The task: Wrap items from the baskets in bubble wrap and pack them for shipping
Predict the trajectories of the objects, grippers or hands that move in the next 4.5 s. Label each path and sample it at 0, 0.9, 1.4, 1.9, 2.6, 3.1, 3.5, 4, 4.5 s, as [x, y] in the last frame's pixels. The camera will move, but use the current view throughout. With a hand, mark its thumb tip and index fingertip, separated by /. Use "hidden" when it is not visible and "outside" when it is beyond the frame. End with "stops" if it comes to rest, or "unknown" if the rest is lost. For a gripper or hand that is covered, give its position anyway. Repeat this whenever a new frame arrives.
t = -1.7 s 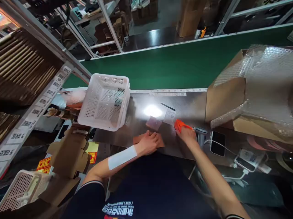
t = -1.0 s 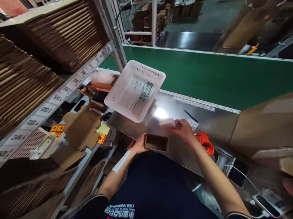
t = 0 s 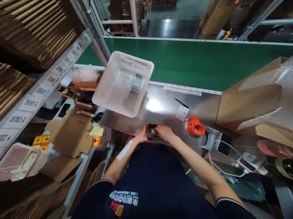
small brown cardboard box: [156, 132] [159, 134] [159, 134] [159, 134] [159, 136] [160, 135] [161, 135] [158, 137] [160, 138]
pink bubble-wrapped item: [153, 131] [155, 133] [156, 133] [160, 134] hidden hidden hidden hidden hidden
orange tape dispenser: [195, 127] [195, 127] [195, 127] [195, 127] [195, 127] [195, 127] [195, 125] [161, 133] [163, 134]
left hand: [151, 138]/[151, 125] [151, 139]/[153, 127] [151, 141]/[152, 125] [158, 133]/[155, 126] [146, 140]/[152, 132] [153, 132]/[152, 127] [154, 130]/[151, 135] [154, 130]/[154, 131] [155, 127]/[155, 132]
right hand: [158, 134]/[156, 132] [160, 133]/[158, 135] [162, 134]/[160, 136] [163, 134]/[164, 129] [171, 144]/[166, 133] [173, 133]/[177, 127] [189, 125]/[190, 128] [162, 136]/[165, 137] [164, 138]/[167, 138]

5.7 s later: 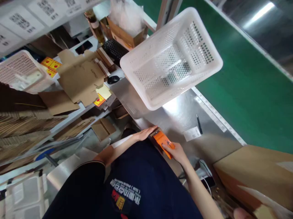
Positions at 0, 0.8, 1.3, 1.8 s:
small brown cardboard box: [157, 142] [157, 139] [156, 136] [157, 136]
orange tape dispenser: [163, 142] [175, 156] [177, 159] hidden
left hand: [153, 128]/[157, 125] [154, 140]/[158, 130] [153, 146]/[164, 141] [153, 144]/[165, 146]
right hand: [162, 145]/[166, 150] [170, 155]/[173, 160] [173, 160]/[172, 161] unknown

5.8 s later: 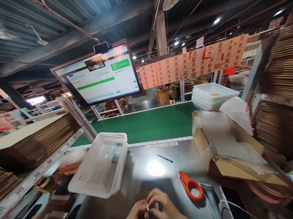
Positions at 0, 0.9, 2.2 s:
small brown cardboard box: hidden outside [140, 209]
white shipping label: [148, 211] [140, 215] [140, 211]
right hand: [149, 211]/[147, 211] [139, 193]/[143, 195] [140, 195]/[139, 187]

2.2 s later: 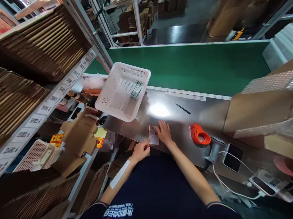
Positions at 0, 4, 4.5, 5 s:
white perforated plastic basket: [123, 91] outside outside outside
left hand: [148, 147]/[151, 148] outside outside outside
right hand: [156, 128]/[156, 122] outside outside outside

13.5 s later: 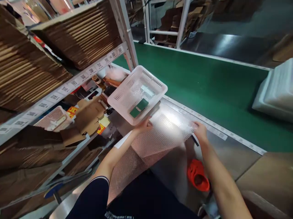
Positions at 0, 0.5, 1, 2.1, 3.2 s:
long bubble wrap sheet: [163, 133] [158, 132] [157, 133] [156, 132] [154, 137]
left hand: [153, 127]/[153, 118] [148, 122]/[148, 119] [148, 123]/[149, 120] [144, 129]/[143, 125] [132, 135]/[133, 135]
right hand: [189, 123]/[189, 125] [180, 126]/[183, 128] [174, 132]/[176, 134] unknown

